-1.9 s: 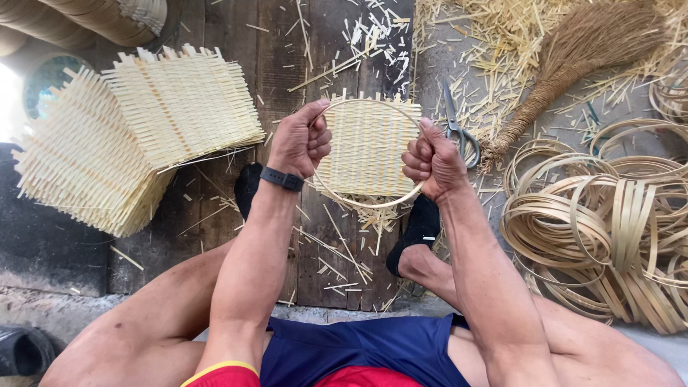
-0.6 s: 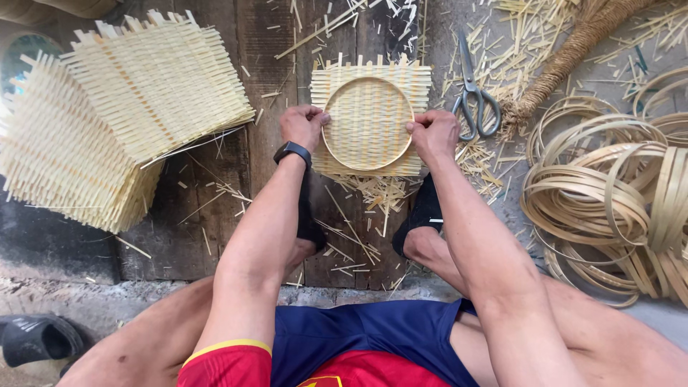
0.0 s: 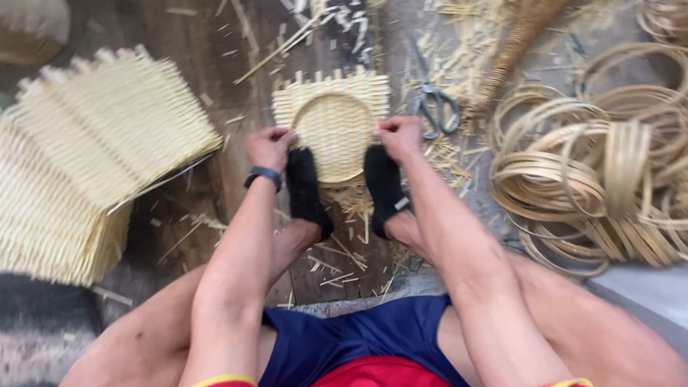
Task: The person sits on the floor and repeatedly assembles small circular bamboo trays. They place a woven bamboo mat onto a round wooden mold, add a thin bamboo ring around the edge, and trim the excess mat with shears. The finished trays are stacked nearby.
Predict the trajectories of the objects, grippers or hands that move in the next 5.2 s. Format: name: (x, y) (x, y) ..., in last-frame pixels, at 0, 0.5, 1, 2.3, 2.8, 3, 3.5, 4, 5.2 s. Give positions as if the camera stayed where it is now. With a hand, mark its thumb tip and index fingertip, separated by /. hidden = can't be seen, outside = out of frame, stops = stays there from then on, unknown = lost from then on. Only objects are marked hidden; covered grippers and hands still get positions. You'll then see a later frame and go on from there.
thin bamboo ring: (334, 138) (327, 137) (319, 126) (312, 133) (317, 112) (339, 100) (339, 130) (339, 127) (340, 138)
woven bamboo mat: (332, 127) (332, 123) (329, 111) (319, 129) (327, 109) (361, 97) (354, 93) (353, 85) (329, 100)
round wooden mold: hidden hidden hidden hidden hidden (327, 84) (339, 130) (339, 127) (341, 139)
metal shears: (431, 97) (431, 97) (431, 97) (431, 97) (431, 97) (431, 97) (411, 95) (421, 117) (395, 135)
left hand: (293, 133)/(287, 130) (313, 88)/(315, 81) (311, 80)/(310, 79) (276, 99)/(277, 103) (308, 90)/(301, 71) (316, 133)/(320, 124) (360, 150)/(329, 104) (353, 161)/(352, 113) (338, 173)/(359, 127)
right hand: (375, 133)/(380, 127) (326, 169)/(326, 189) (329, 134)/(334, 150) (296, 81)/(316, 88) (389, 51)/(406, 50) (428, 66)/(445, 73) (409, 130)/(426, 113) (426, 142)/(432, 138) (408, 136)/(419, 132)

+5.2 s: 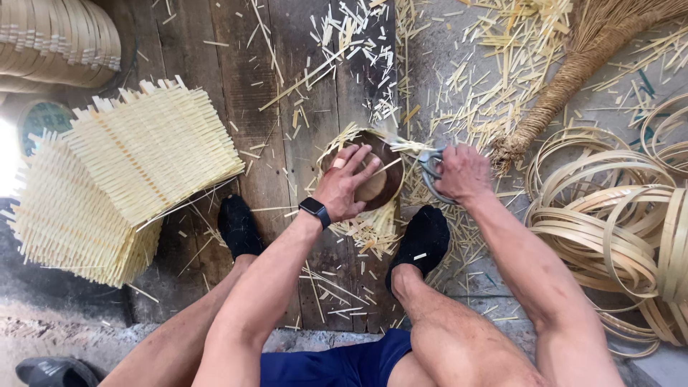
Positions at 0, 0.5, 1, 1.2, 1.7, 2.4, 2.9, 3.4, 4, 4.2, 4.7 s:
thin bamboo ring: (361, 170) (358, 174) (357, 175) (364, 180) (360, 175) (354, 179) (357, 178) (360, 181) (362, 185) (365, 184) (371, 185)
woven bamboo mat: (349, 138) (355, 140) (350, 142) (359, 146) (329, 140) (342, 133) (388, 149) hidden hidden hidden hidden
round wooden mold: (362, 171) (358, 174) (357, 175) (364, 181) (359, 175) (354, 179) (357, 178) (360, 181) (362, 189) (365, 187) (371, 188)
metal shears: (426, 161) (423, 162) (424, 159) (417, 157) (417, 159) (422, 159) (415, 161) (411, 157) (463, 140) stops
left hand: (356, 204)/(381, 162) (370, 199)/(363, 153) (364, 205)/(374, 164) (358, 208)/(383, 174) (370, 198)/(358, 156) (377, 195)/(337, 150) (380, 199)/(355, 152) (366, 214)/(377, 163) (358, 149)/(354, 144) (363, 147)/(359, 143) (374, 146)/(368, 144)
right hand: (438, 166)/(452, 161) (444, 163)/(454, 161) (437, 168)/(456, 159) (436, 169)/(446, 152) (425, 173)/(441, 152) (427, 177)/(452, 155) (425, 177)/(444, 155) (429, 178)/(446, 157) (402, 179)/(420, 156) (414, 146)/(421, 141) (403, 172)/(406, 169)

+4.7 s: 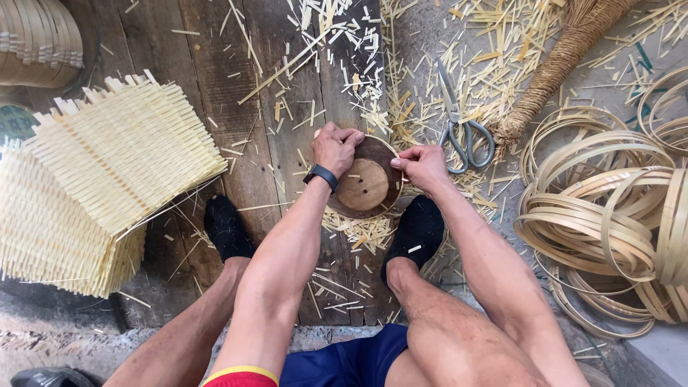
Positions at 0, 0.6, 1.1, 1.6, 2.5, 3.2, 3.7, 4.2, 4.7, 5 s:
thin bamboo ring: (361, 176) (359, 176) (350, 172) (358, 172) (321, 196) hidden hidden hidden hidden hidden
woven bamboo mat: hidden hidden hidden (353, 168) (321, 196) hidden hidden hidden hidden hidden
round wooden mold: (361, 180) (359, 179) (350, 172) (368, 182) (420, 177) (344, 167) (339, 168) (339, 162) stops
woven bamboo mat: (129, 151) (129, 151) (129, 151) (129, 151) (129, 151) (129, 151) (118, 154) (123, 151) (119, 97) (2, 126)
left hand: (362, 135)/(356, 133) (324, 169)/(317, 166) (328, 195)/(334, 197) (346, 205)/(333, 175) (287, 203)/(289, 208) (308, 168)/(298, 154) (166, 184)/(146, 169) (82, 193)/(85, 194) (41, 126)/(40, 136) outside
right hand: (393, 161)/(397, 157) (394, 181)/(397, 180) (384, 189)/(383, 191) (363, 203)/(393, 160) (440, 192)/(428, 165) (378, 176)/(366, 178) (370, 177)/(365, 177) (370, 177)/(364, 180) (386, 163)/(383, 162) (401, 160)/(395, 160)

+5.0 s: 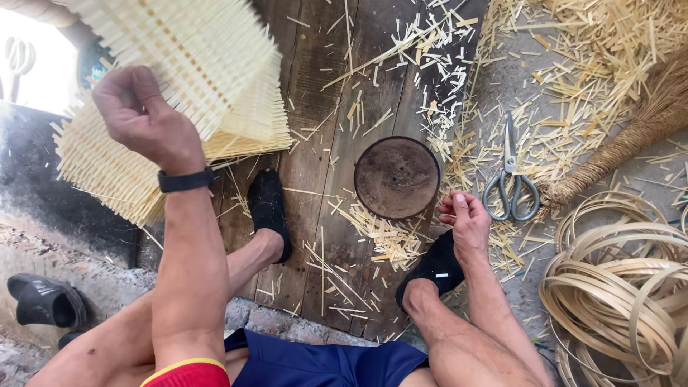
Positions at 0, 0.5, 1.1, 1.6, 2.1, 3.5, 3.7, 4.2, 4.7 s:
woven bamboo mat: (177, 48) (408, 173) (407, 172) (412, 169) (414, 179) stops
thin bamboo ring: hidden hidden hidden hidden outside (484, 236) (454, 238) (433, 222) (416, 198)
left hand: (144, 65)/(143, 71) (353, 167)/(350, 165) (358, 175)/(340, 160) (393, 219)/(389, 214) (405, 237)/(404, 236) (411, 172)/(411, 198) (394, 170)/(379, 197) (371, 160)/(361, 188) (356, 144)/(352, 171)
right hand: (459, 195)/(451, 194) (452, 192)/(445, 186) (435, 195)/(443, 191) (443, 192)/(454, 184) outside (599, 200)/(562, 231) (544, 192)/(553, 239) (524, 189)/(522, 227) (507, 192)/(489, 221)

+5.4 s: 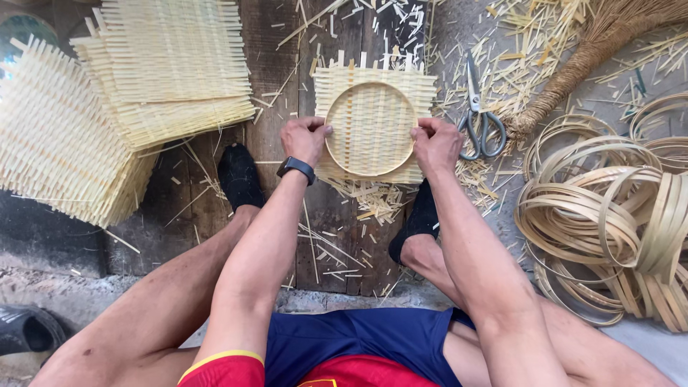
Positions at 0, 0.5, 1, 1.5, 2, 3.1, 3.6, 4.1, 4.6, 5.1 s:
woven bamboo mat: (373, 121) (373, 121) (373, 121) (385, 122) (406, 128) (402, 120) (390, 143) (401, 148) (389, 141) (421, 128)
thin bamboo ring: (371, 129) (375, 125) (377, 126) (385, 135) (393, 138) (388, 129) (384, 140) (394, 146) (385, 143) (396, 122)
left hand: (328, 127)/(323, 119) (332, 125)/(324, 118) (333, 126)/(326, 120) (366, 92)/(364, 85) (393, 84)/(390, 78) (387, 75)/(386, 76) (386, 86)/(381, 91) (368, 101)/(358, 95) (354, 106)/(338, 91) (374, 142)/(382, 137)
right hand: (416, 131)/(418, 121) (422, 124)/(425, 119) (421, 126)/(424, 121) (392, 147)/(394, 174) (384, 167)/(380, 183) (403, 149)/(397, 152) (424, 85)/(424, 103) (388, 83)/(401, 90) (413, 81)/(403, 74) (499, 157)/(507, 156)

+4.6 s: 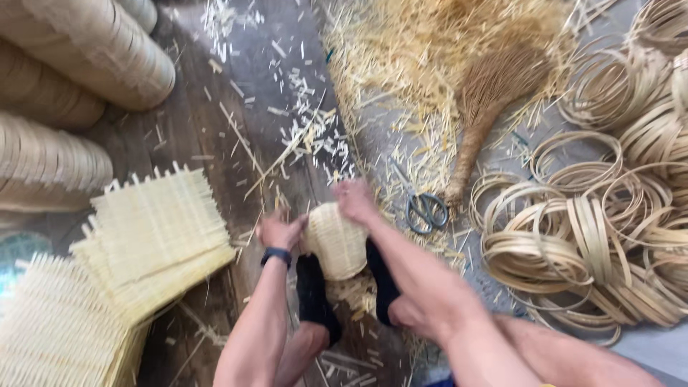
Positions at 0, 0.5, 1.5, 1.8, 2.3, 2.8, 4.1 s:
round wooden mold: hidden (325, 216) (323, 242) (323, 244) (324, 245) (321, 247) (319, 252)
metal shears: (419, 202) (419, 202) (388, 225) (371, 226) (379, 226) (377, 225) (371, 229)
woven bamboo mat: (335, 241) (349, 224) (359, 246) (360, 248) (304, 224) (314, 222) (318, 222)
thin bamboo ring: (335, 243) (333, 226) (323, 242) (323, 244) (324, 245) (321, 247) (319, 252)
left hand: (303, 221)/(288, 214) (321, 247)/(325, 241) (330, 265)/(326, 226) (345, 254)/(313, 225) (331, 269)/(329, 229) (345, 260)/(303, 232) (343, 268)/(315, 231)
right hand: (337, 192)/(328, 189) (423, 227)/(431, 224) (388, 242)/(402, 228) (384, 238)/(394, 228) (390, 236)/(401, 228) (388, 241)/(401, 226) (378, 244)/(390, 224)

